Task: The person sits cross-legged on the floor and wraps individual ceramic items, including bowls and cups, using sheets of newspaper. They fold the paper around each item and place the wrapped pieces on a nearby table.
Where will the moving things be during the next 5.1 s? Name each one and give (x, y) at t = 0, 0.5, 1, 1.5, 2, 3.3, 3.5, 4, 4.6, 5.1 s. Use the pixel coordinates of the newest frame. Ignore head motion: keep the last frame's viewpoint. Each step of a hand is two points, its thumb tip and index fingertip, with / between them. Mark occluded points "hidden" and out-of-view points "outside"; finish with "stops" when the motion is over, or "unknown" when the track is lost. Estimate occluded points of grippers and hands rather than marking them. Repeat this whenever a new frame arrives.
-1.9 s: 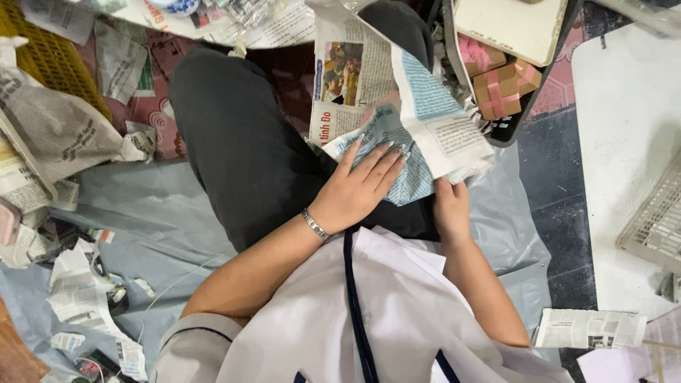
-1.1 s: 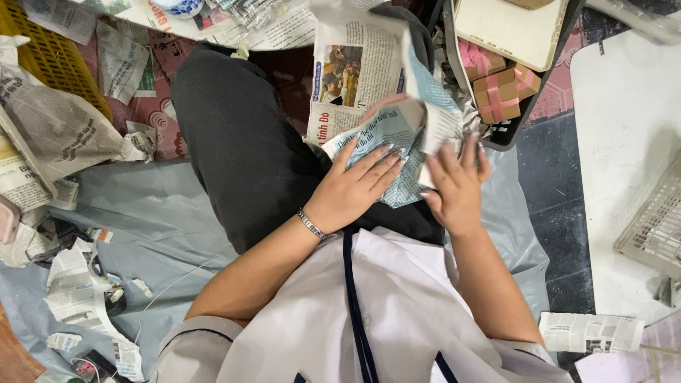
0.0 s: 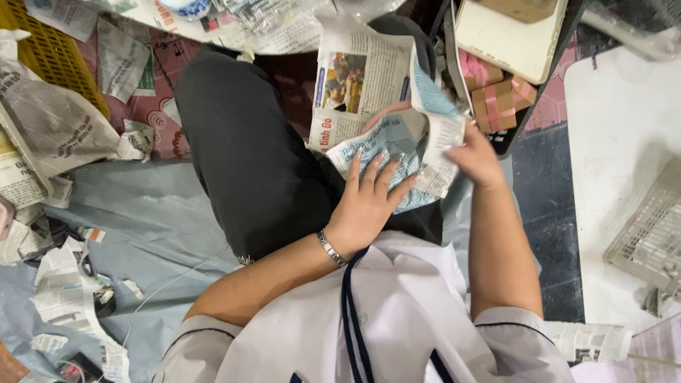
pink dish wrapped in newspaper: (390, 122) (385, 129) (385, 130) (383, 126) (385, 127) (388, 130) (389, 133) (390, 136) (390, 164) (392, 161)
left hand: (392, 198)/(412, 173) (387, 199)/(409, 176) (381, 196)/(414, 180) (402, 232)/(425, 186) (399, 216)/(418, 191) (400, 218)/(405, 203) (394, 219)/(406, 175) (398, 223)/(406, 172) (397, 224)/(399, 182) (394, 207)/(399, 188)
right hand: (446, 145)/(453, 96) (434, 157)/(425, 127) (419, 169)/(419, 141) (417, 168)/(418, 140) (428, 168)/(435, 124) (391, 224)/(389, 159) (383, 243)/(394, 173) (413, 110)/(417, 65) (415, 159)/(385, 150) (400, 229)/(393, 167)

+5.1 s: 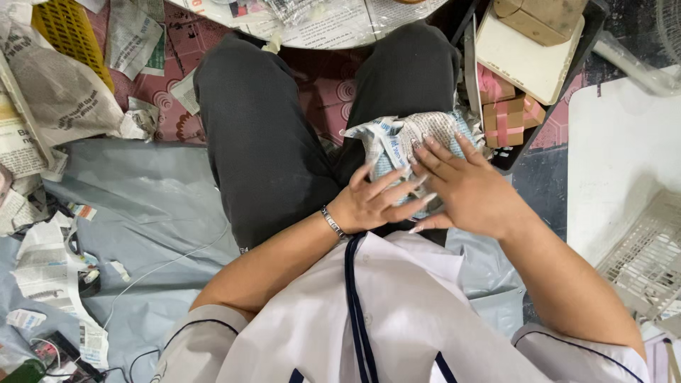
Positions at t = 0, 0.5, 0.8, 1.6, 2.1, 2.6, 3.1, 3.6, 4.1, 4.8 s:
pink dish wrapped in newspaper: (417, 160) (424, 158) (420, 157) (425, 150) (424, 161) (422, 170) (432, 165) (428, 163) (449, 158) (402, 216)
left hand: (413, 206)/(421, 187) (403, 218)/(421, 163) (405, 220)/(419, 162) (432, 220)/(460, 185) (426, 221)/(444, 195) (421, 217)/(439, 192) (419, 223)/(430, 202) (412, 224)/(417, 191) (432, 139)/(415, 126) (398, 189)/(397, 179)
right hand: (419, 228)/(417, 166) (452, 219)/(472, 197) (431, 206)/(428, 187) (444, 189)/(481, 161) (385, 140)/(370, 81) (398, 167)/(380, 146) (449, 238)/(412, 150) (442, 218)/(411, 159) (468, 184)/(449, 157) (416, 184)/(395, 199)

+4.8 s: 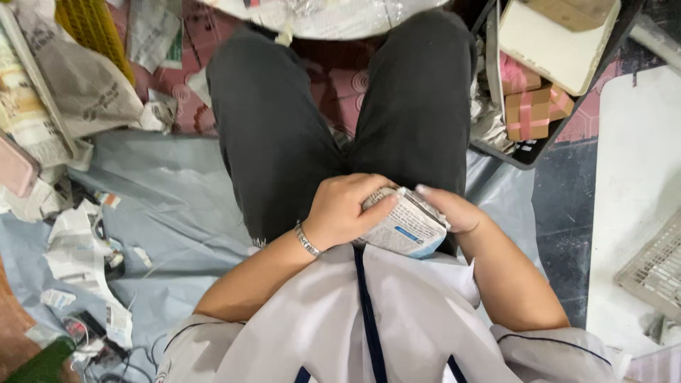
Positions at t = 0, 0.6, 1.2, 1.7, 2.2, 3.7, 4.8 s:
pink dish wrapped in newspaper: (404, 221) (388, 208) (378, 210) (360, 194) (354, 199) (356, 190) outside
left hand: (397, 196)/(396, 186) (371, 176)/(370, 179) (364, 175)/(360, 187) (309, 175)/(322, 197) (312, 182)/(327, 188) (364, 103)/(343, 99) outside
right hand: (420, 187)/(399, 201) (409, 226)/(447, 181) (410, 179)/(406, 191) (407, 174)/(402, 189) (397, 175)/(397, 193) (396, 165)/(383, 163) outside

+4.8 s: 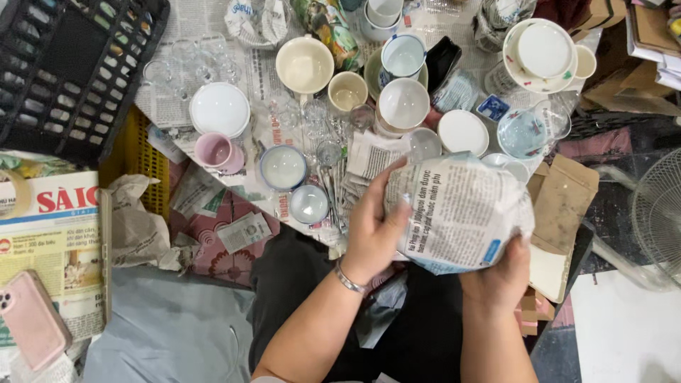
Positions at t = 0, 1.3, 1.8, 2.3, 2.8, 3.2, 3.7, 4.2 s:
pink dish wrapped in newspaper: (458, 213) (554, 46) outside (460, 10) (456, 17) (454, 17) (449, 17) (442, 24)
left hand: (407, 201)/(397, 164) (404, 213)/(445, 210) (421, 215)/(447, 216) (419, 205)/(449, 214) (421, 208)/(446, 222) (424, 212)/(445, 226) (428, 211)/(442, 221) (433, 218)/(443, 223)
right hand: (522, 240)/(498, 192) (629, 45)/(612, 22) outside outside outside (492, 1)/outside (490, 6)/(468, 0) (475, 13)/(455, 18)

